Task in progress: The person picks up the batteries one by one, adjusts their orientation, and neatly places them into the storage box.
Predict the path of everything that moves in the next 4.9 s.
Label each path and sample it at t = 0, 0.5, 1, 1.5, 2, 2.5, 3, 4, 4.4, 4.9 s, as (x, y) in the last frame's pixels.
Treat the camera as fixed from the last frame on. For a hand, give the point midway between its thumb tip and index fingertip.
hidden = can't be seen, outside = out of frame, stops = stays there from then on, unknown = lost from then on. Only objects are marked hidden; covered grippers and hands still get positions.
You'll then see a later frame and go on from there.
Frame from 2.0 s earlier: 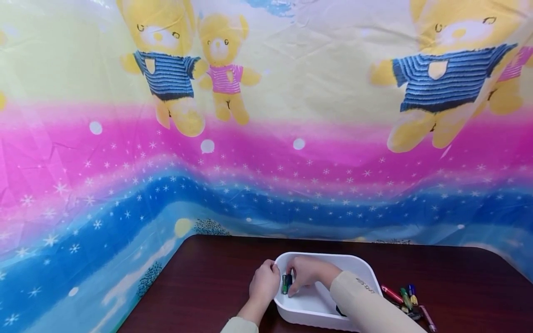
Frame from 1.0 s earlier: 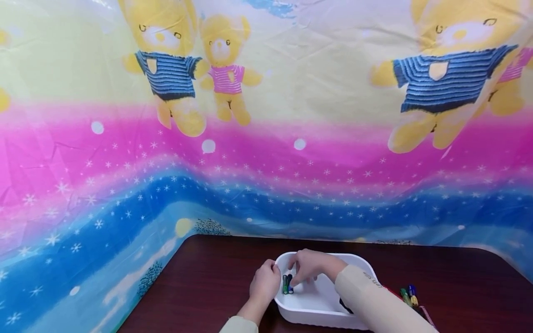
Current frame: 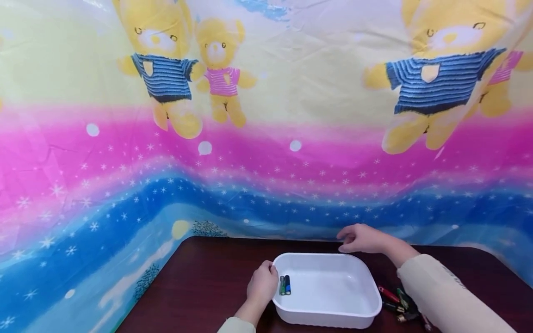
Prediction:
red battery: (389, 294) (389, 294) (389, 294) (389, 294) (382, 289) (378, 284) (376, 283) (375, 268) (375, 265) (374, 260)
right hand: (341, 247) (383, 274) (396, 298) (393, 296) (386, 295) (381, 290) (381, 291) (379, 276) (379, 272) (377, 265)

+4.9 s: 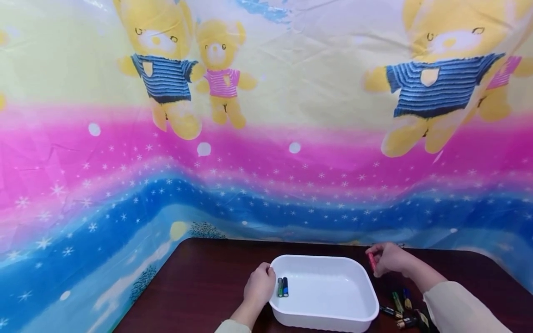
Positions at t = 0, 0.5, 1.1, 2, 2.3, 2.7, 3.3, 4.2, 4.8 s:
red battery: (372, 262) (369, 258) (364, 254) (351, 252) (345, 250) (340, 249) (334, 241) (322, 240) (316, 248)
right hand: (375, 267) (372, 263) (367, 259) (352, 256) (346, 255) (341, 252) (335, 243) (323, 242) (316, 251)

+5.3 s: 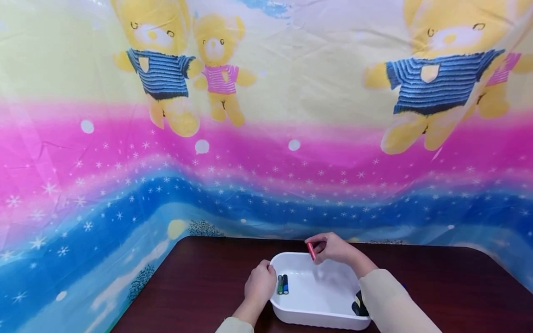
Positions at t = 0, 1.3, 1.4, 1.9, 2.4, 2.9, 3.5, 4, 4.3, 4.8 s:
red battery: (311, 251) (302, 266) (301, 267) (297, 272) (297, 275) (296, 280) (292, 282) stops
right hand: (312, 254) (303, 270) (302, 270) (299, 276) (300, 281) (299, 285) (296, 286) (294, 287) (293, 286) (292, 276)

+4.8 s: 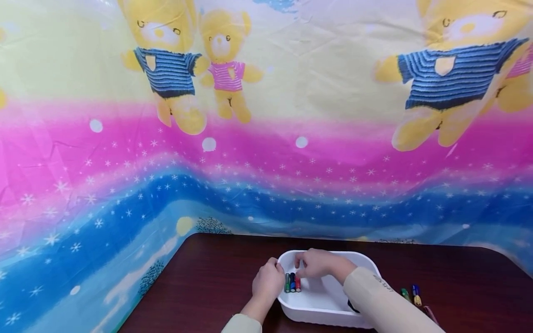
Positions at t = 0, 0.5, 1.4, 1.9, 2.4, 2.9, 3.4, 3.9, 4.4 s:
black and gold battery: hidden hidden (402, 309) (400, 308) (390, 297) (388, 289) (387, 283) (385, 267) (380, 257)
right hand: (299, 275) (311, 260) (373, 256) (400, 304) (390, 291) (391, 299) (386, 292) (386, 274) (381, 261)

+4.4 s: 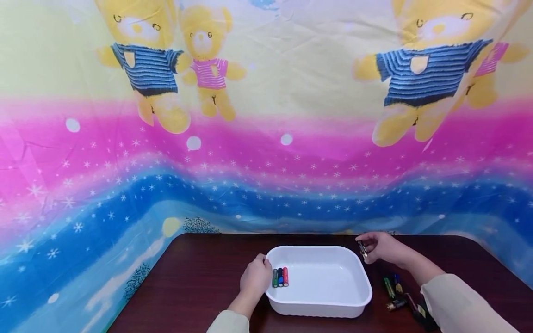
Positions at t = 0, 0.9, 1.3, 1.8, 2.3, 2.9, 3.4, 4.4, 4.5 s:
black and gold battery: (363, 249) (342, 239) (337, 239) (334, 237) (330, 237) (327, 235) (322, 233) (316, 235) (315, 236)
right hand: (364, 253) (344, 243) (337, 242) (334, 241) (330, 240) (328, 238) (323, 234) (318, 237) (317, 238)

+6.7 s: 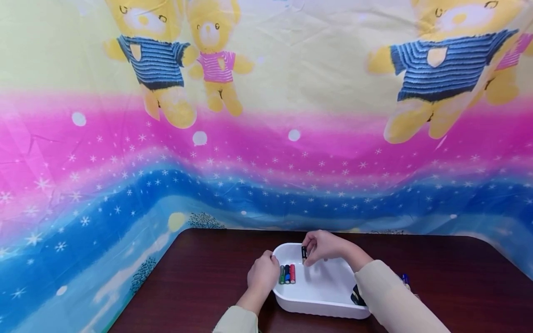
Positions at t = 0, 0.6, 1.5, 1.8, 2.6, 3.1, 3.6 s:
black and gold battery: (304, 253) (302, 259) (299, 267) (299, 268) (297, 271) stops
right hand: (307, 257) (305, 262) (301, 272) (301, 273) (299, 276) (299, 274) (309, 255)

